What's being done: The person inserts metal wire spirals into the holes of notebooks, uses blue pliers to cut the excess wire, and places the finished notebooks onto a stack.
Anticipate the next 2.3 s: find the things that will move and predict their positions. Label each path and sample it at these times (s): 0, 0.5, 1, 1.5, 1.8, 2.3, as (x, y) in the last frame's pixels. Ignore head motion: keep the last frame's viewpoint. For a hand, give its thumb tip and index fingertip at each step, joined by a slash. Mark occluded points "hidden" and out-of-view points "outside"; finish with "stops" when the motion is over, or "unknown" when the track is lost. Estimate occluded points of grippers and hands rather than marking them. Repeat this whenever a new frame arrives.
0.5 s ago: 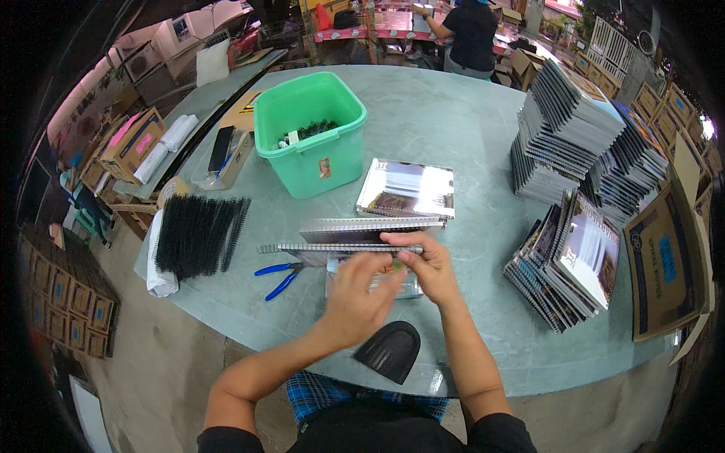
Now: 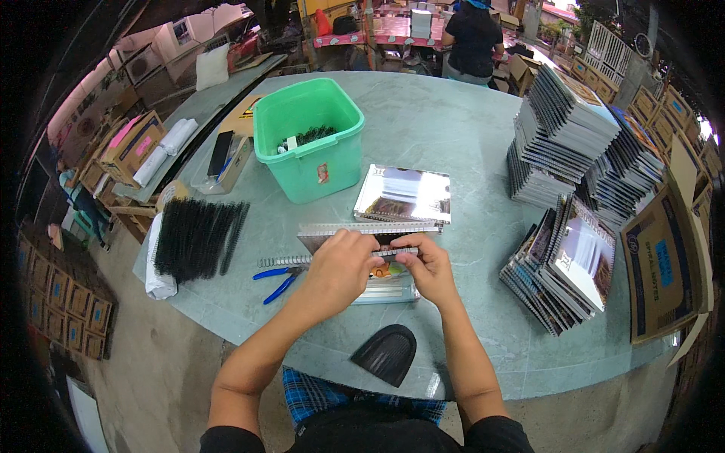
spiral-bound notebook: (343, 264) (343, 257) (340, 261) (346, 257) (316, 244) (306, 253)
blue-handled pliers: (283, 277) (283, 277) (283, 277) (293, 286) (289, 266) (280, 253)
left hand: (379, 260)/(373, 248) (396, 258)/(396, 242) (406, 263)/(410, 245) (294, 300)/(297, 275) (292, 281)/(299, 265) (290, 262)/(286, 262)
right hand: (398, 254)/(393, 248) (398, 257)/(394, 249) (410, 266)/(404, 252) (295, 258)/(293, 242) (307, 231)/(294, 214) (302, 241)/(286, 232)

